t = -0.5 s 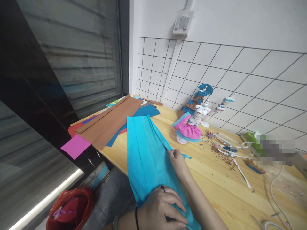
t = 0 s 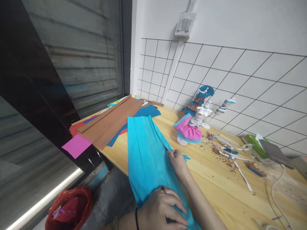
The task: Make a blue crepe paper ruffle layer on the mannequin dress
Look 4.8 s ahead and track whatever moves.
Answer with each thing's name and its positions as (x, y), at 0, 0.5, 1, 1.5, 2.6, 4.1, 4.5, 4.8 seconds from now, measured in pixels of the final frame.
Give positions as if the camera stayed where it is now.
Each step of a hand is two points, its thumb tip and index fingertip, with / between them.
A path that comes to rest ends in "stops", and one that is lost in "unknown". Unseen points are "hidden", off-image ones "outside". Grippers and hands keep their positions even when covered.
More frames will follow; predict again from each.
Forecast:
yellow and black thread snips: (168, 151) (168, 150) (168, 149) (167, 147) (167, 148) hidden (173, 151) (198, 163)
left hand: outside/(185, 227) outside/(185, 227) outside/(185, 227) outside/(185, 227) outside/(185, 227) (188, 229)/(184, 225) (187, 228)/(184, 224) outside/(188, 215)
right hand: (169, 151)/(170, 154) (169, 149)/(170, 153) (169, 148)/(169, 152) (167, 146)/(167, 150) (166, 149)/(167, 148) unknown

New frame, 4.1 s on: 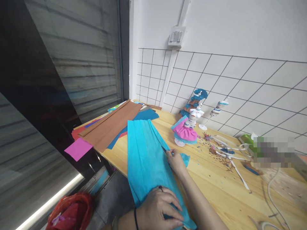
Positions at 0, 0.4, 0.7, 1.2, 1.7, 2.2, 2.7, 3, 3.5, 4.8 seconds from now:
large turquoise crepe paper sheet: (148, 164) (148, 164) (149, 165) (172, 171) (165, 169) (131, 136) (122, 130) (148, 135) stops
turquoise crepe paper strip: (166, 146) (166, 146) (166, 146) (166, 146) (166, 146) (166, 146) (166, 146) (166, 146) (179, 158) (181, 166)
yellow and black thread snips: hidden (171, 152) (194, 163) (203, 157) (188, 170) (189, 170) (189, 169) (211, 159) hidden (217, 165)
left hand: (186, 227)/(183, 224) (185, 227)/(183, 224) outside/(186, 215) (151, 174)/(149, 164) (134, 153)/(133, 142) (116, 114)/(124, 112) (116, 113)/(119, 110) (150, 134)/(155, 128) (175, 156)/(171, 157) (148, 159)/(145, 162)

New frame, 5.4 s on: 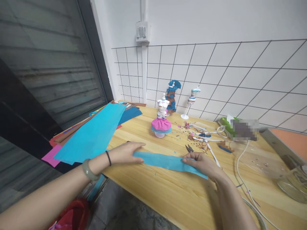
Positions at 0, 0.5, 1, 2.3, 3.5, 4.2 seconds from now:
turquoise crepe paper strip: (164, 162) (160, 160) (154, 155) (143, 139) (148, 159) (156, 153)
yellow and black thread snips: (190, 150) (190, 150) (190, 150) (190, 150) (190, 150) (194, 157)
left hand: (143, 161)/(145, 144) (142, 165)/(140, 163) (118, 164)/(122, 158) unknown
right hand: (182, 159)/(182, 164) (188, 156)/(187, 152) (203, 146)/(204, 141) (186, 156)/(184, 150) (178, 191)/(169, 184) (193, 153)/(195, 154)

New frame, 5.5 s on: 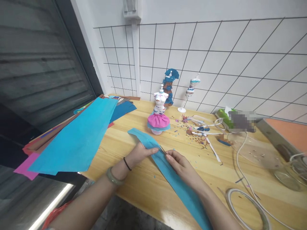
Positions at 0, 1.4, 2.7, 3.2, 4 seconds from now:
turquoise crepe paper strip: (166, 168) (164, 168) (162, 162) (162, 163) (162, 166)
yellow and black thread snips: (165, 153) (165, 151) (179, 148) (180, 148) (192, 146)
left hand: (159, 149)/(158, 147) (163, 153)/(164, 151) (152, 138)/(150, 139) (154, 143)/(151, 140) (155, 146)/(154, 143)
right hand: (166, 155)/(164, 159) (165, 155)/(163, 158) (177, 151)/(176, 146) (178, 149)/(176, 146) (194, 147)/(193, 143)

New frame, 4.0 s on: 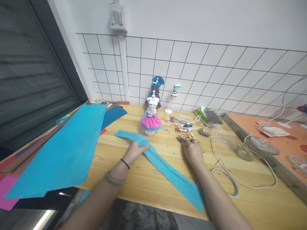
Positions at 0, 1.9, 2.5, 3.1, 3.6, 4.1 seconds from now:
turquoise crepe paper strip: (159, 163) (180, 157) (168, 153) (168, 168) (165, 165) (164, 164)
yellow and black thread snips: (182, 141) (187, 146) stops
left hand: (151, 145)/(149, 143) (127, 128)/(133, 127) (130, 134)/(130, 130) (128, 130)/(128, 130) (125, 130)/(125, 129) (123, 131)/(123, 129)

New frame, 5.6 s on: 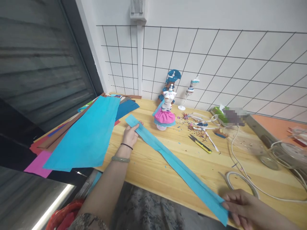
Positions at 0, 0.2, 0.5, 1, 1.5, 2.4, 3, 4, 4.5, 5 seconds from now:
turquoise crepe paper strip: (170, 159) (171, 159) (178, 169) (182, 175) (179, 174) stops
yellow and black thread snips: (201, 144) (201, 144) (201, 144) (196, 140) (188, 148) (173, 145) stops
left hand: (139, 124)/(138, 122) (141, 124)/(139, 123) (146, 127)/(145, 126) (159, 134)/(156, 140) (164, 142)/(162, 145) (164, 144)/(162, 148) (164, 144)/(162, 148) (165, 148)/(164, 151) stops
right hand: (218, 203)/(230, 216) (218, 199)/(227, 211) (214, 166)/(212, 170) (201, 147)/(198, 147) (190, 147)/(187, 151) (174, 147)/(170, 150) (175, 147)/(171, 150) stops

